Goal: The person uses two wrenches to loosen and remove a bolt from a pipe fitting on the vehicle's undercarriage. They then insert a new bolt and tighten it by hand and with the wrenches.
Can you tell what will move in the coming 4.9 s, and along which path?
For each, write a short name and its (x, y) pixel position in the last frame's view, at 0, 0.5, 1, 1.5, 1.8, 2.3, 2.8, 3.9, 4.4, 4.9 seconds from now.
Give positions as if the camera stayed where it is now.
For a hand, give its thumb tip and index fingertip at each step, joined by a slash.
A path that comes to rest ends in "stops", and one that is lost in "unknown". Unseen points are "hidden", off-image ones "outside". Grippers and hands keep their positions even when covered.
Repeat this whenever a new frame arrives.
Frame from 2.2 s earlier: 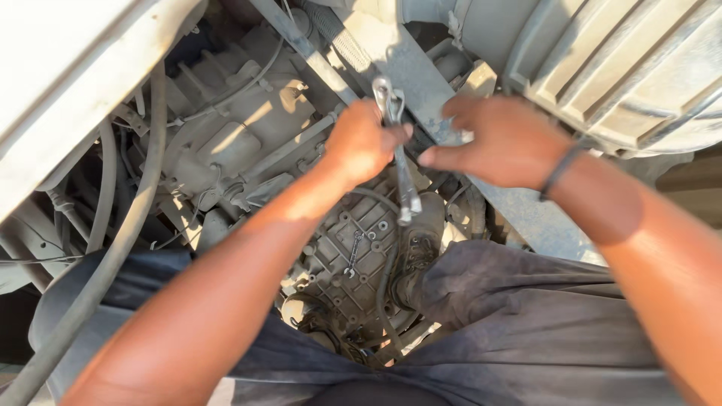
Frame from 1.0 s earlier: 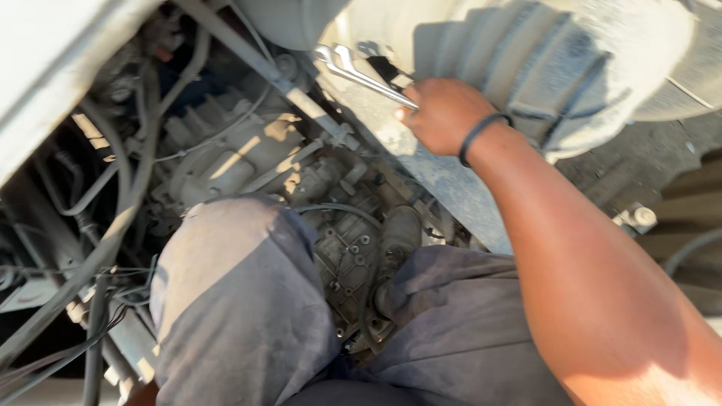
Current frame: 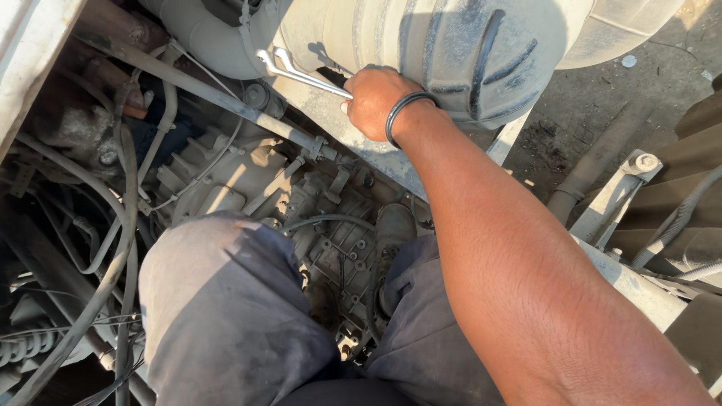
long offset ring wrench: (336, 89) (322, 86) (308, 133) (294, 155) (294, 157) (316, 189) (333, 215) (285, 154) (283, 154) (274, 143)
long offset ring wrench: (325, 87) (315, 88) (308, 134) (296, 159) (303, 161) (343, 188) (340, 198) (338, 234) (329, 229) (329, 229)
small open-end wrench: (342, 272) (342, 272) (342, 272) (342, 272) (342, 272) (342, 272) hidden (333, 218) (333, 208) (312, 198)
left hand: (229, 204)/(236, 212) (209, 212)/(219, 217) (234, 85)/(236, 96) (296, 152)/(302, 157) (295, 153)/(299, 155) (320, 190)/(317, 194) (332, 225)/(327, 224) (296, 162)/(296, 162) (295, 155)/(294, 154) (284, 145)/(278, 146)
right hand: (350, 100)/(355, 98) (327, 102)/(338, 101) (298, 142)/(309, 149) (290, 165)/(297, 165) (298, 162)/(297, 166) (336, 190)/(336, 190) (333, 197)/(334, 201) (342, 237)/(344, 239) (311, 173)/(309, 178) (290, 164)/(295, 162)

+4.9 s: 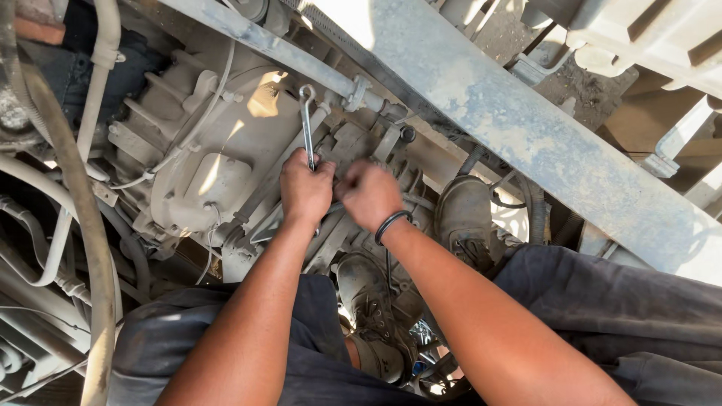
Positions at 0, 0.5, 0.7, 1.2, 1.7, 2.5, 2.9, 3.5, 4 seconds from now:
long offset ring wrench: (311, 160) (322, 153) (327, 157) (333, 157) (374, 173) (390, 147) (377, 159) stops
small open-end wrench: (336, 183) hidden hidden hidden (328, 138) (341, 120) (338, 124) (326, 136) (322, 129)
left hand: (332, 163)/(318, 163) (335, 155)/(329, 159) (338, 154)/(331, 164) (344, 150)/(341, 176) (327, 150)/(326, 146) (338, 129)/(339, 112) (337, 129)/(341, 114) (328, 125)/(334, 115) (321, 114)/(320, 111)
right hand: (342, 193)/(348, 185) (327, 195)/(328, 194) (334, 193)/(332, 196) (338, 173)/(339, 195) (370, 187)/(364, 193) (388, 158)/(379, 165) (370, 171)/(379, 182) (362, 173)/(371, 185) (365, 170)/(371, 180)

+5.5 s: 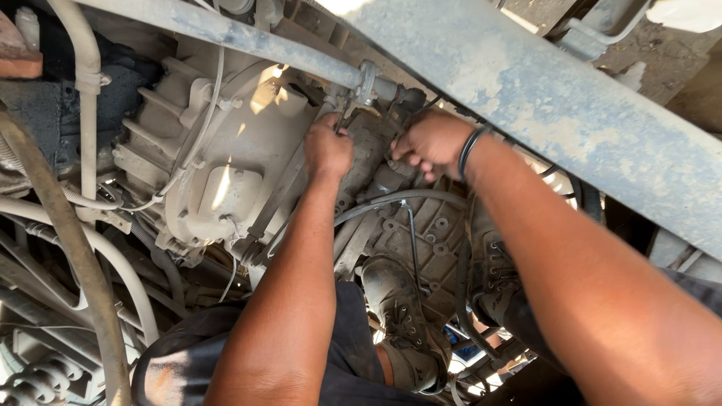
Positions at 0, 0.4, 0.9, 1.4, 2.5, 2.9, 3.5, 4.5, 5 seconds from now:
long offset ring wrench: (400, 138) (400, 135) (401, 135) (404, 130) (394, 140) (392, 144) (385, 145) (380, 157) (402, 123)
left hand: (341, 132)/(341, 118) (348, 141)/(342, 109) (341, 151)/(336, 113) (344, 132)/(344, 105) (366, 89)/(356, 102) (366, 91)/(348, 95) (361, 93)/(358, 110) (361, 88)/(360, 109) (356, 115)/(349, 94)
right hand: (393, 152)/(395, 156) (393, 157)/(394, 163) (393, 157)/(392, 161) (397, 151)/(398, 156) (384, 147)/(388, 161) (380, 146)/(384, 163) (378, 151)/(380, 166) (373, 178)/(387, 153) (408, 142)/(403, 136)

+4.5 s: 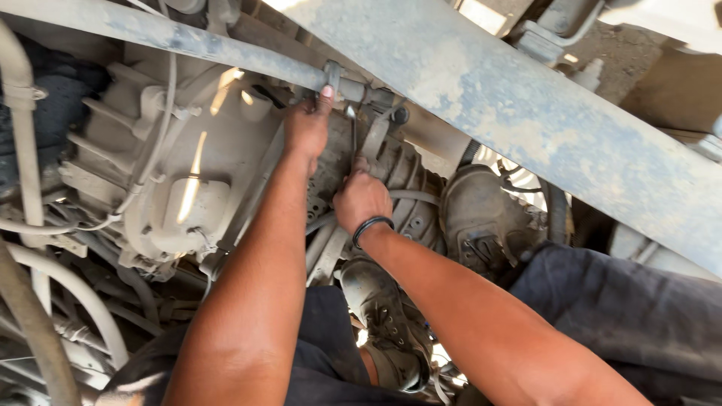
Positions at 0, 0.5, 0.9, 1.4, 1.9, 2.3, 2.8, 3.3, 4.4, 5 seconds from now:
long offset ring wrench: (355, 161) (376, 125) (367, 140) (362, 161) (370, 124) (355, 158) (366, 135) (359, 160) (369, 130) (353, 158)
left hand: (331, 90)/(332, 111) (328, 117)/(319, 94) (328, 124)/(322, 95) stops
right hand: (349, 183)/(362, 155) (383, 144)/(378, 138) (369, 155)/(369, 144) (352, 189)/(361, 165) (371, 146)/(377, 147) (353, 194)/(367, 152) (361, 150)/(371, 147) (361, 184)/(363, 161) (367, 140)/(377, 152) (351, 168)/(358, 161)

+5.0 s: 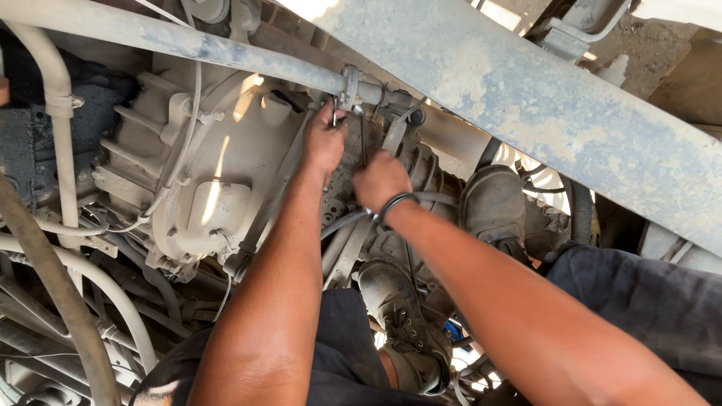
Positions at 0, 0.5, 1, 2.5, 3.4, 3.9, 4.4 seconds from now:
long offset ring wrench: (364, 161) (356, 157) (378, 140) (377, 146) (360, 161) (360, 175) (377, 144)
right hand: (363, 171)/(370, 164) (355, 177)/(368, 160) (370, 153)/(378, 161) (373, 158)/(375, 163) (354, 171)/(364, 168) (354, 191)/(354, 196) (370, 160)/(370, 160)

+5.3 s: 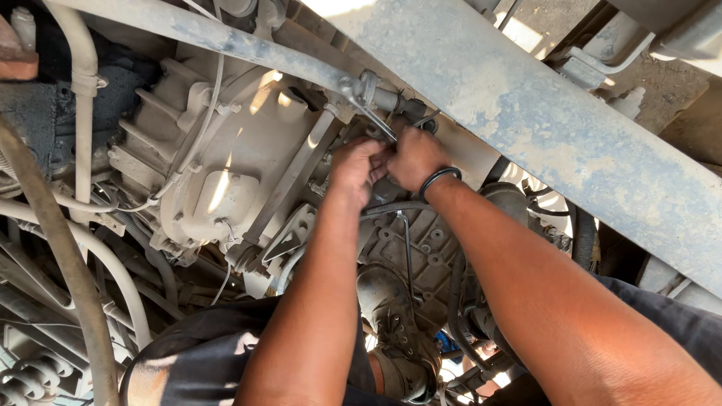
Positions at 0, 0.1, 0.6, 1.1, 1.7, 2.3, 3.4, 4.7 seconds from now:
long offset ring wrench: (391, 135) (388, 134) (347, 130) (319, 135) (336, 122) (344, 135) stops
left hand: (377, 145)/(380, 141) (364, 142)/(369, 137) (354, 116)/(363, 123) (336, 106)/(334, 104) (360, 114)/(352, 107) (362, 129)/(352, 105) stops
right hand: (392, 160)/(396, 142) (389, 155)/(394, 138) (346, 157)/(352, 126) (374, 117)/(363, 116) (370, 114)/(370, 108) (371, 114)/(363, 110) (371, 115)/(369, 106) (368, 113)/(366, 105)

